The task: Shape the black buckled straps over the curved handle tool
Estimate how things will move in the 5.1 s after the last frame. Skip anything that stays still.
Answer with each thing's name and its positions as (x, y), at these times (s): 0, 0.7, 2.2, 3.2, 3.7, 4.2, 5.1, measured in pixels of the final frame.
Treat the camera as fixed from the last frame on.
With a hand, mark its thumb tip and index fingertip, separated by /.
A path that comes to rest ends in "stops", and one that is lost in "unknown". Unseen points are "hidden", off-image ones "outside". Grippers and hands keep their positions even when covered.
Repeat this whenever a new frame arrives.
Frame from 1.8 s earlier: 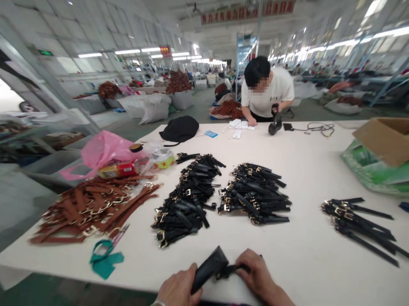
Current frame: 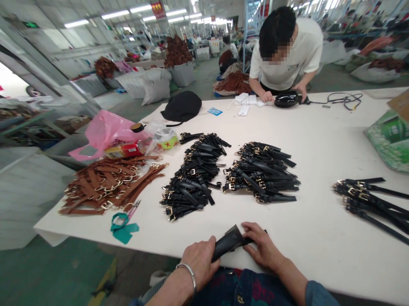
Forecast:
black curved handle tool: (226, 243) (228, 245) (227, 249) (231, 253) (216, 257) (208, 257) (208, 262)
black strap with gold buckle: (251, 240) (250, 241) (250, 243) (250, 243) (247, 242) (244, 243) (240, 248)
left hand: (217, 260)/(216, 248) (217, 261)/(216, 250) (216, 263)/(215, 251) (219, 269)/(218, 255) (203, 277)/(203, 260) (200, 274)/(198, 265) (198, 283)/(197, 270)
right hand: (249, 248)/(243, 239) (250, 247)/(244, 239) (250, 248)/(244, 238) (251, 248)/(244, 238) (250, 249)/(244, 238) (247, 247)/(242, 238) (239, 252)/(235, 246)

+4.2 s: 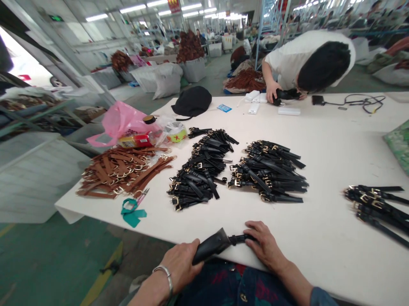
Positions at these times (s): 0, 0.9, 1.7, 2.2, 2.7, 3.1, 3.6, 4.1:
black strap with gold buckle: (246, 237) (243, 242) (371, 225) (390, 234) stops
black strap with gold buckle: (282, 199) (282, 199) (282, 199) (281, 198) (265, 230) (264, 237) stops
right hand: (249, 242)/(244, 233) (241, 246)/(237, 240) (345, 219)/(351, 208) (273, 203)/(268, 194) (251, 225)/(248, 222) (247, 232)/(247, 231) (251, 241)/(247, 233) (243, 235)/(247, 233)

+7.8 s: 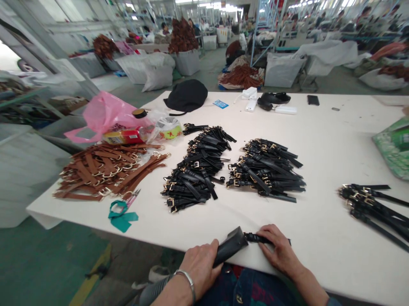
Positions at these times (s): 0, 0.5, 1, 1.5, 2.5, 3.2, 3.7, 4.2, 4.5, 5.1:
black curved handle tool: (230, 246) (244, 244) (244, 240) (249, 241) (252, 237) (248, 235) (235, 239) (232, 235) (228, 241) (235, 238)
left hand: (221, 264)/(218, 253) (232, 258)/(231, 246) (231, 252)/(230, 238) (237, 254)/(237, 241) (240, 249)/(239, 238) (238, 245)/(235, 235) (225, 252)/(222, 243) (223, 251)/(218, 242) (219, 256)/(215, 247) (226, 253)/(222, 244)
right hand: (263, 243)/(257, 236) (263, 244)/(258, 232) (268, 244)/(260, 233) (269, 243)/(260, 232) (269, 241)/(260, 230) (268, 241)/(260, 230) (267, 242)/(260, 232) (256, 243)/(251, 230) (256, 239)/(251, 232) (257, 234)/(251, 231)

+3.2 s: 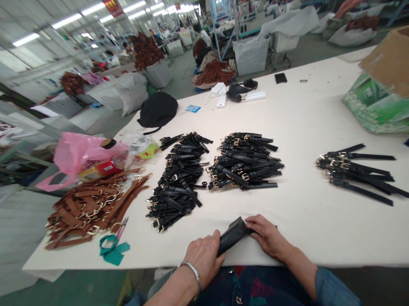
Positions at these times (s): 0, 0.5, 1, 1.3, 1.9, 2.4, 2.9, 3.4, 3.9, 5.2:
black curved handle tool: (231, 235) (218, 243) (215, 240) (212, 248) (218, 243) (219, 246) (216, 246) (214, 249) (217, 247) (214, 240)
left hand: (221, 250)/(218, 239) (209, 261)/(207, 252) (207, 260)/(204, 251) (203, 266)/(200, 258) (210, 262)/(207, 253) (211, 263)/(208, 255) (208, 264)/(205, 256) (206, 269)/(203, 261) (210, 266)/(207, 259) (208, 256)/(204, 250)
right hand: (253, 235)/(244, 227) (253, 237)/(244, 228) (243, 240)/(235, 229) (242, 236)/(237, 231) (242, 231)/(237, 229) (244, 233)/(237, 230) (242, 232)/(238, 230) (240, 230)/(238, 230) (240, 227)/(239, 231) (251, 238)/(248, 232)

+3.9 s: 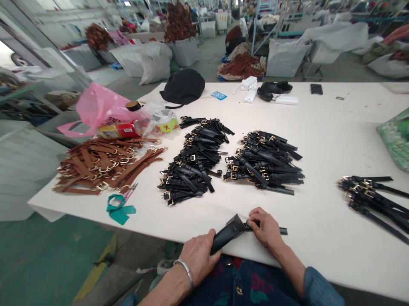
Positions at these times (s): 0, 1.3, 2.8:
left hand: (219, 249)/(215, 242) (218, 240)/(213, 233) (213, 252)/(208, 244)
right hand: (250, 222)/(248, 226) (260, 235)/(257, 229) (258, 222)/(256, 232)

